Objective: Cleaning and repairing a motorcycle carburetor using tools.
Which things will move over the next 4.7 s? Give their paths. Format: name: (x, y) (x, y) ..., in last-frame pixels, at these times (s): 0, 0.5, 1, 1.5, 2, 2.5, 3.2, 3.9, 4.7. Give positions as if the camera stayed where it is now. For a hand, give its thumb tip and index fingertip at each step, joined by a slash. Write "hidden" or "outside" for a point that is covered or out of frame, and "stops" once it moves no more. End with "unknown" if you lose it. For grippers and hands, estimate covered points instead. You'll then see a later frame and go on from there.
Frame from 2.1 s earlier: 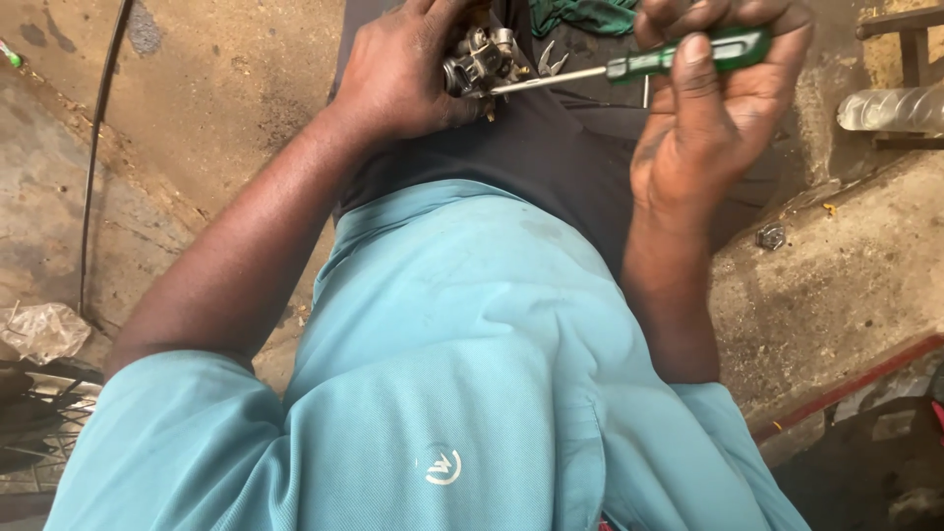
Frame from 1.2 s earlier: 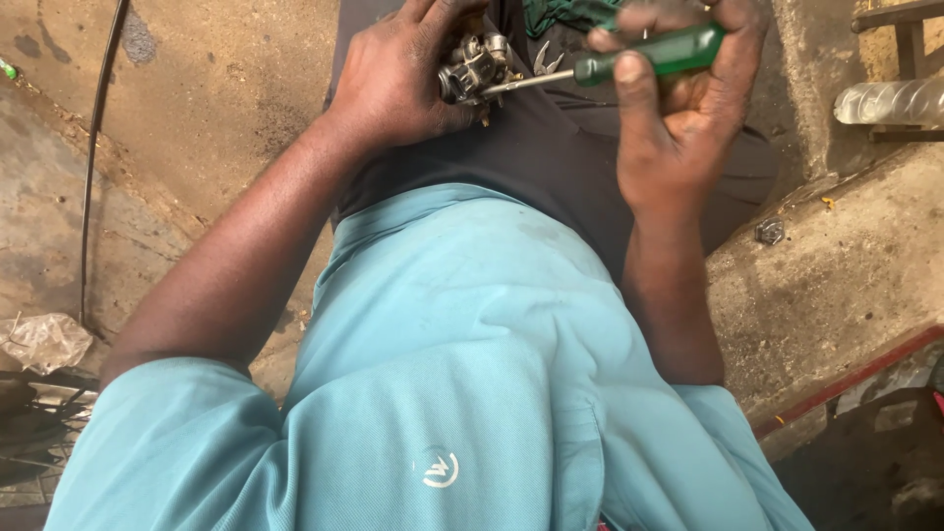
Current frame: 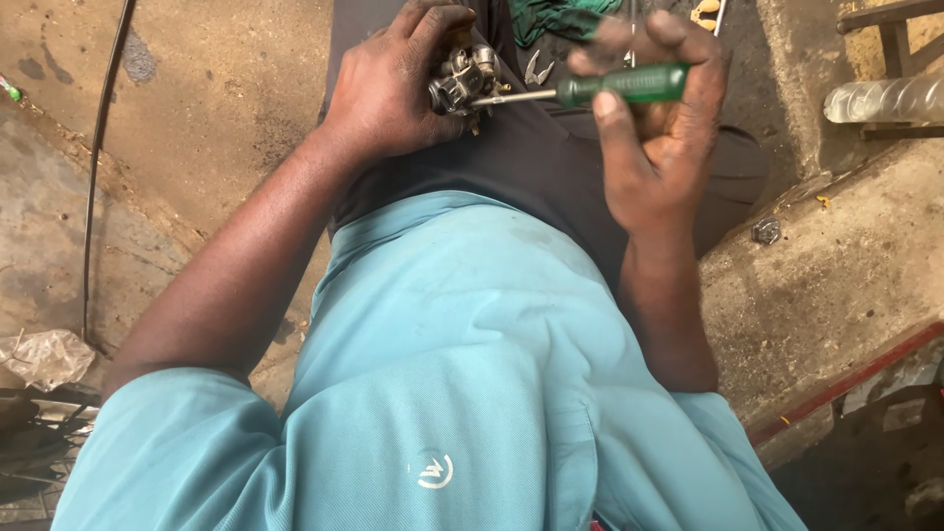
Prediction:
metal carburetor: (465, 78) (473, 86) (459, 122) stops
green-handled screwdriver: (577, 91) (584, 111) (576, 138) (576, 144) (585, 141) (577, 143) (574, 141) (565, 146) (574, 141)
left hand: (465, 126)/(465, 12) (471, 130)/(479, 13) (445, 159)/(461, 56) stops
right hand: (595, 75)/(660, 24) (587, 120)/(651, 50) (550, 146)/(616, 73) (553, 148)/(611, 82) (571, 144)/(632, 83) (568, 142)/(624, 83) (565, 146)/(623, 83) (564, 148)/(618, 86) (572, 134)/(633, 72)

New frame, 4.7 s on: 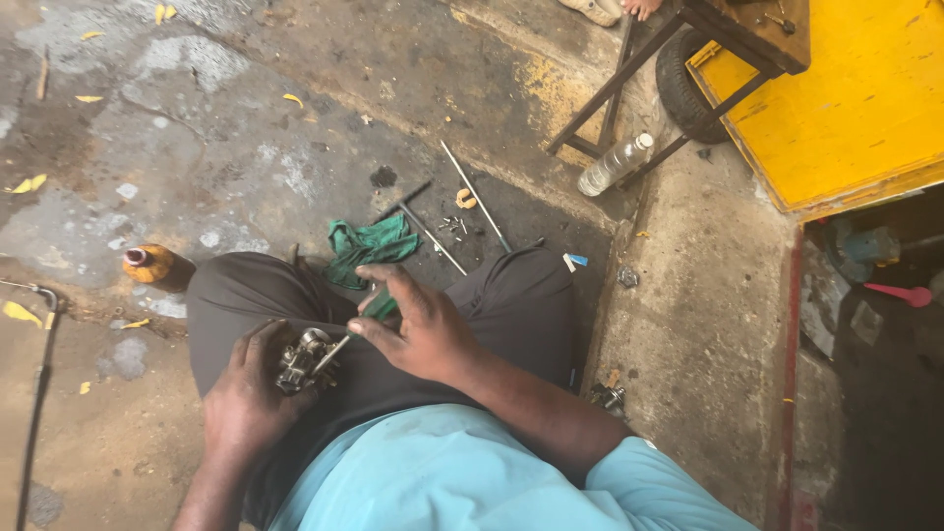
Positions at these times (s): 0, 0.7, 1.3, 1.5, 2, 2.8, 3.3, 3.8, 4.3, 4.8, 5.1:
metal carburetor: (305, 360) (307, 359) (290, 344) stops
green-handled screwdriver: (357, 327) (352, 329) (345, 319) (345, 320) (338, 320) (342, 316) (342, 318) (352, 312) (345, 316) stops
left hand: (315, 388)/(277, 322) (318, 386)/(276, 321) (311, 372)/(261, 315) stops
right hand: (355, 323)/(357, 272) (349, 333)/(344, 280) (352, 315)/(353, 263) (356, 307)/(355, 266) (349, 303)/(351, 262) (353, 315)/(356, 260) (356, 310)/(354, 243) (362, 293)/(357, 244) (355, 307)/(351, 254) (356, 313)/(348, 261) (356, 306)/(352, 265)

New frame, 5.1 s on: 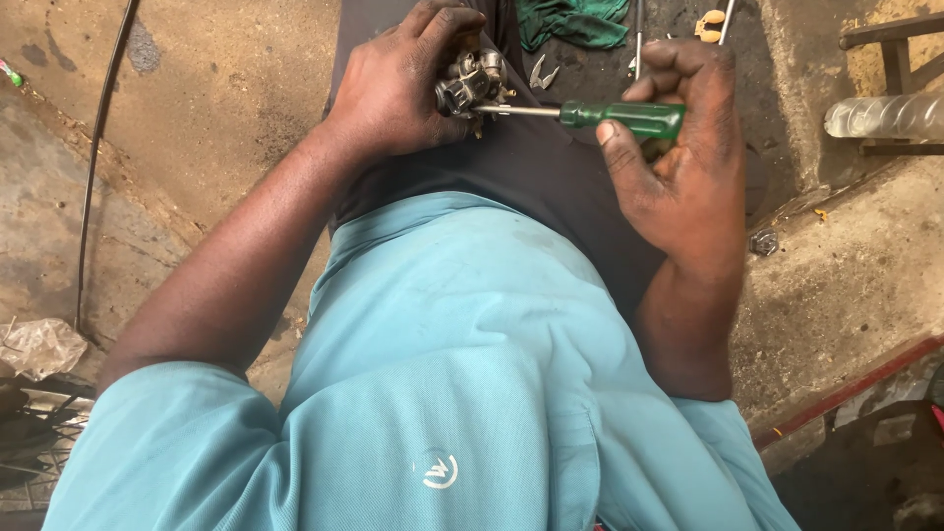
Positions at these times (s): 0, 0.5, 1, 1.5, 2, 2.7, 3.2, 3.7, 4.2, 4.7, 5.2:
metal carburetor: (472, 84) (470, 87) (462, 97) (505, 120) (482, 100) (464, 27) (468, 26) (423, 19) (431, 15) (419, 21) (412, 17)
green-handled screwdriver: (578, 114) (576, 115) (714, 131) (704, 147) (673, 159) (769, 205) (771, 191) (617, 70) (568, 60) (573, 48) (583, 70)
silver pliers: (541, 77) (541, 77) (541, 77) (541, 77) (541, 77) (541, 77) (541, 77) (541, 77) (541, 77) (541, 77) (649, 47)
left hand: (466, 131)/(473, 19) (468, 130)/(474, 19) (464, 132)/(461, 21) (510, 185)/(514, 43) (491, 137)/(492, 32) outside (474, 19)/outside (445, 46)/outside (450, 47)/outside outside outside
right hand: (608, 112)/(664, 59) (598, 102)/(650, 52) (770, 117)/(816, 90) (674, 131)/(688, 117) (627, 147)/(649, 115) (744, 193)/(763, 172) (836, 195)/(843, 191) (642, 81)/(648, 69) (590, 77)/(585, 53) (575, 83)/(567, 66) (657, 54)/(664, 35)

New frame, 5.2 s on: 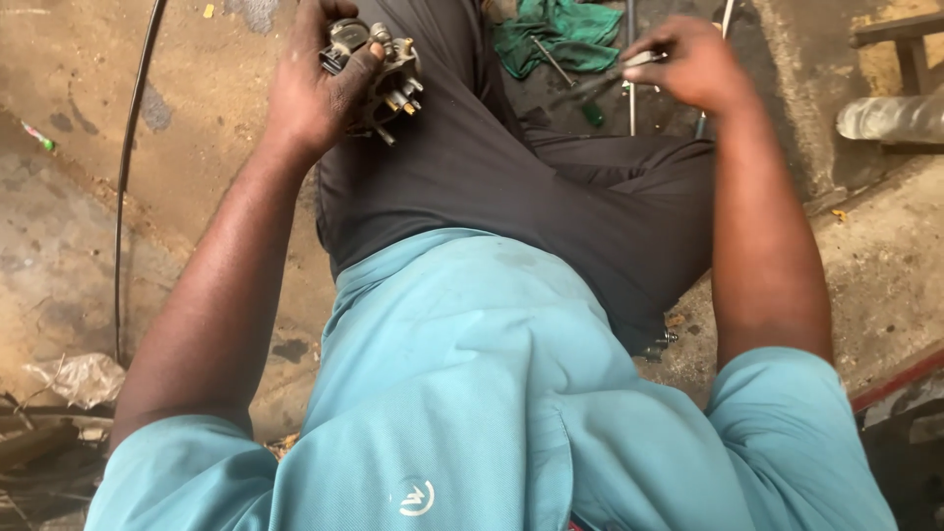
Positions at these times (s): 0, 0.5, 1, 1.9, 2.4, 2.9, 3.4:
metal carburetor: (373, 77) (379, 74) (384, 59) (416, 31) (411, 12) (419, 8) (430, 10)
silver pliers: (619, 71) (667, 108) outside (809, 232) (472, 169) (449, 152) (449, 143)
left hand: (375, 53)/(347, 14) (383, 51)/(351, 17) (386, 45)/(361, 1) (418, 38)/outside (403, 12)/outside (413, 15)/outside (417, 0)/(422, 10)
right hand: (632, 72)/(638, 52) (674, 96)/(670, 98) outside/(940, 198) (736, 284)/(754, 220) (519, 203)/(476, 165) (486, 196)/(449, 169) (483, 185)/(450, 163)

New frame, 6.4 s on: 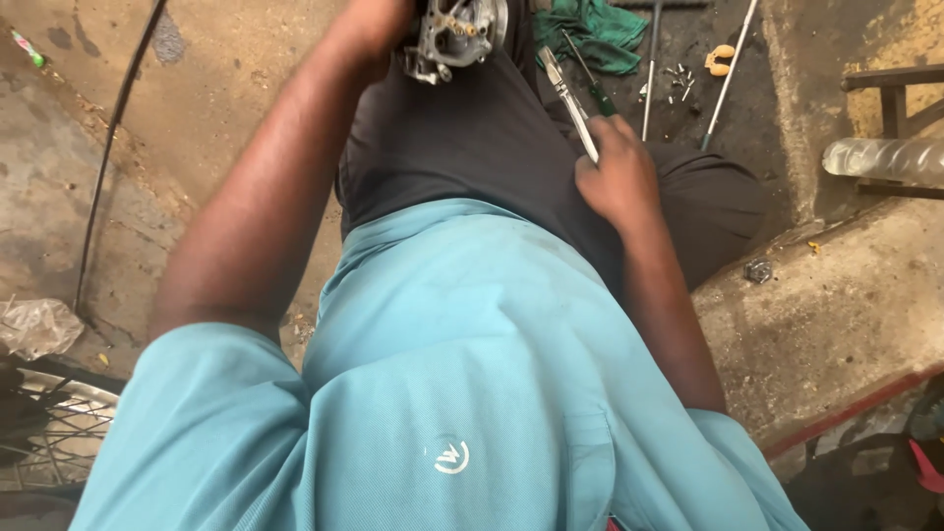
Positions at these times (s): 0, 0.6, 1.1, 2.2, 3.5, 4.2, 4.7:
metal carburetor: (457, 32) (457, 63) (490, 71) (465, 60) (464, 40) (465, 41) (462, 33)
silver pliers: (572, 106) (453, 169) stops
left hand: outside (468, 43)/(455, 20) (483, 39)/(480, 23) (472, 31)/(442, 3) outside outside outside
right hand: (593, 157)/(593, 126) (486, 96)/(514, 88) (519, 114)/(537, 102) (475, 88)/(508, 69) (485, 75)/(505, 76) (473, 76)/(500, 53) (480, 74)/(502, 64)

